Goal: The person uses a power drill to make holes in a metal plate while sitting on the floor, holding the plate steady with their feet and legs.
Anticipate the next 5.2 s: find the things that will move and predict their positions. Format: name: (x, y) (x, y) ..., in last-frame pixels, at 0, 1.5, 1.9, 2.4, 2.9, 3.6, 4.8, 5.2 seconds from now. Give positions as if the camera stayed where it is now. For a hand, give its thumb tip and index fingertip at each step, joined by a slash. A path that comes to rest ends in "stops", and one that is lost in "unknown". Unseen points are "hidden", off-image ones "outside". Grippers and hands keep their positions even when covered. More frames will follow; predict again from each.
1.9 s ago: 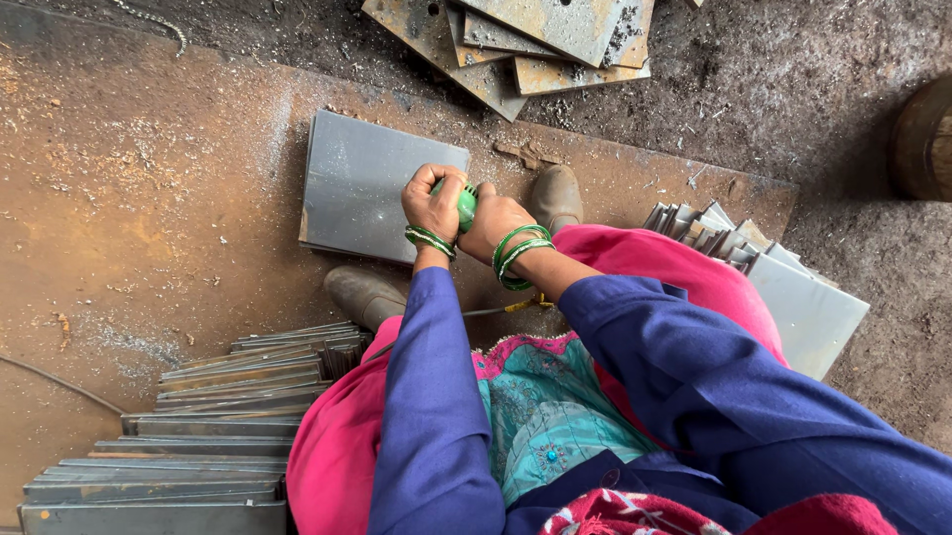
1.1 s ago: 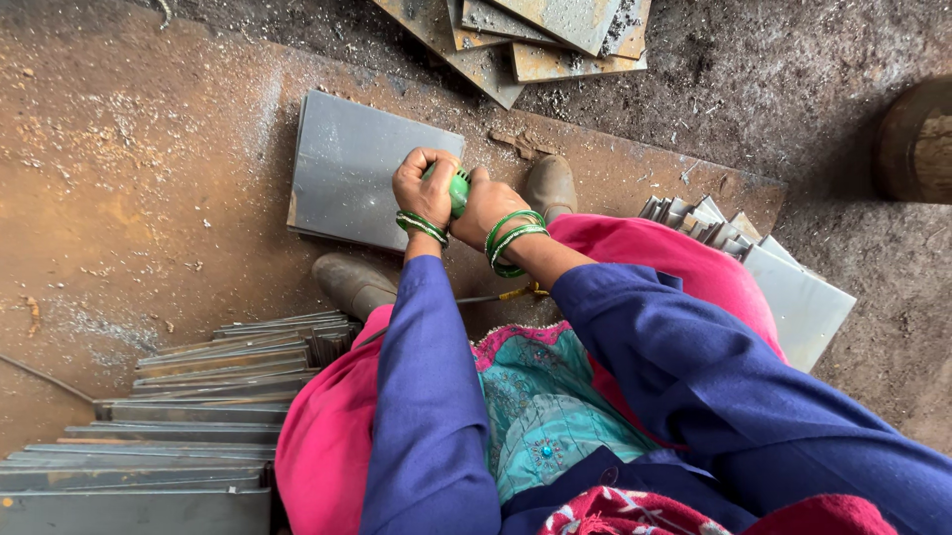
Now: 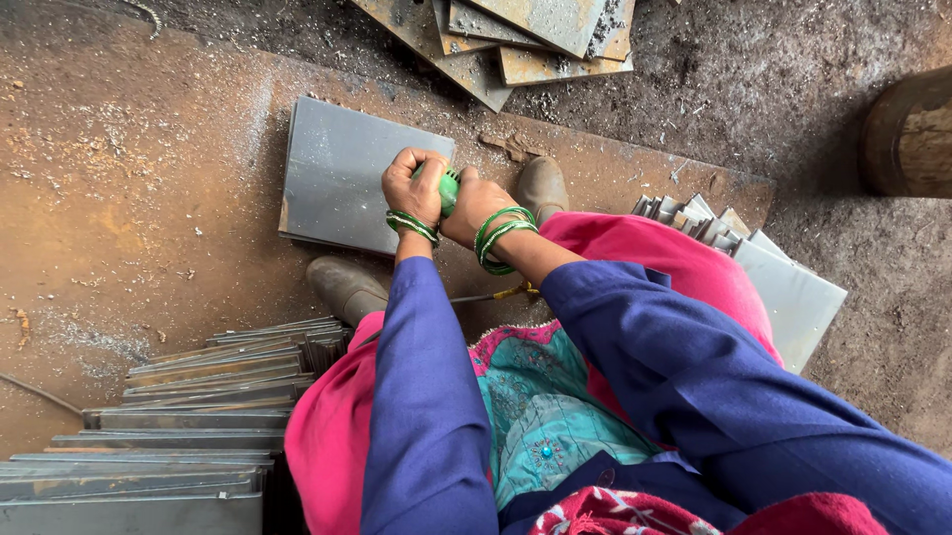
green corded power drill: (446, 192) (446, 190) (450, 194) (449, 195) (451, 195) (468, 203) (398, 171) (401, 169)
left hand: (437, 161)/(439, 162) (437, 161)/(441, 162) (440, 163)/(442, 165) (438, 165)/(440, 166) (441, 165)/(443, 169) (511, 151)/(500, 151) (407, 121)/(400, 110) (408, 123)/(403, 114)
right hand: (443, 220)/(472, 188) (444, 219)/(473, 187) (447, 222)/(473, 187) (450, 225)/(473, 187) (454, 225)/(476, 187) (495, 227)/(500, 208) (456, 174)/(461, 173) (462, 172)/(465, 171)

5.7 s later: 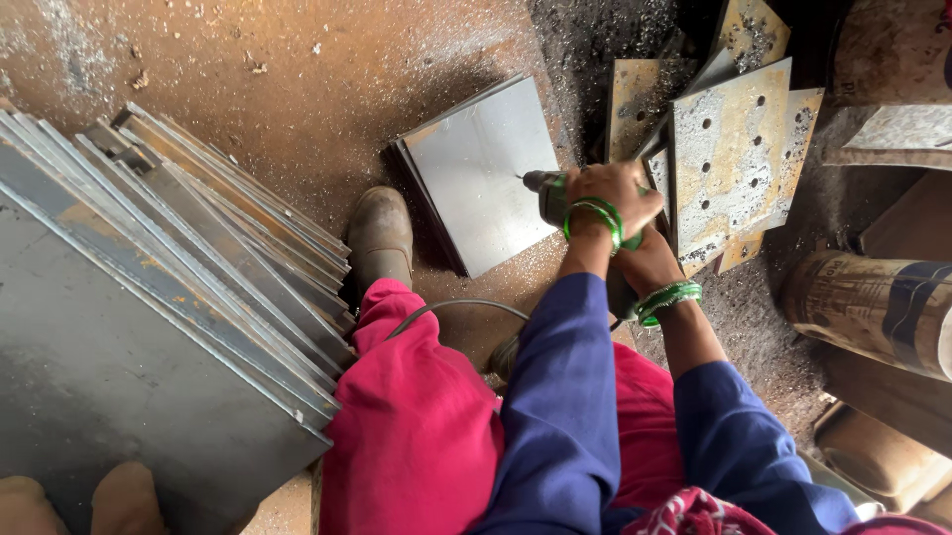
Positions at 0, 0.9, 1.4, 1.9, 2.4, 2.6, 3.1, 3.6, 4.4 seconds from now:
left hand: (655, 200)/(636, 194) (578, 168)/(575, 171) stops
right hand: (600, 248)/(609, 233) (554, 229)/(581, 203) stops

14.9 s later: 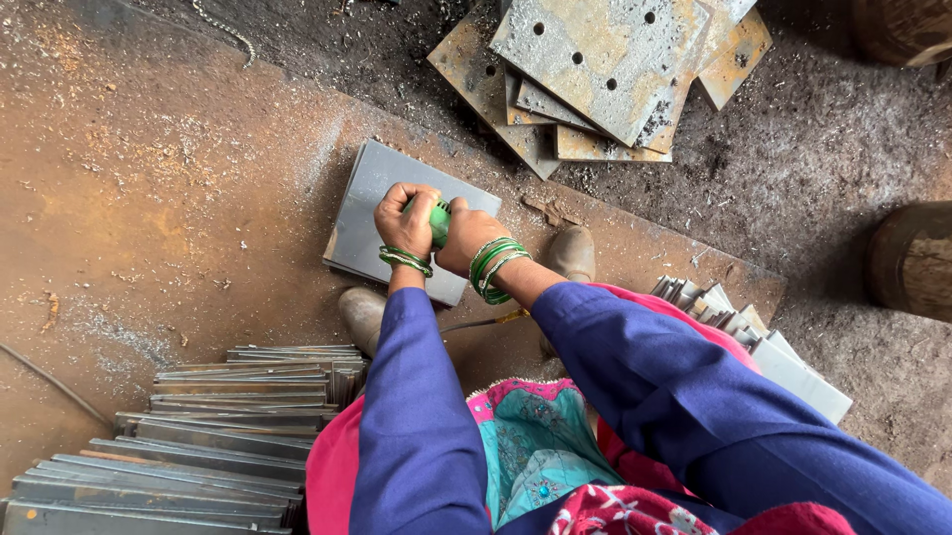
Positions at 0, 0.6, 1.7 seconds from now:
green corded power drill: (439, 223) (439, 223) (502, 233)
left hand: (428, 193)/(431, 194) (430, 193)/(433, 195) (502, 199)/(495, 197)
right hand: (442, 253)/(462, 216) (444, 253)/(462, 216) (495, 270)/(513, 233)

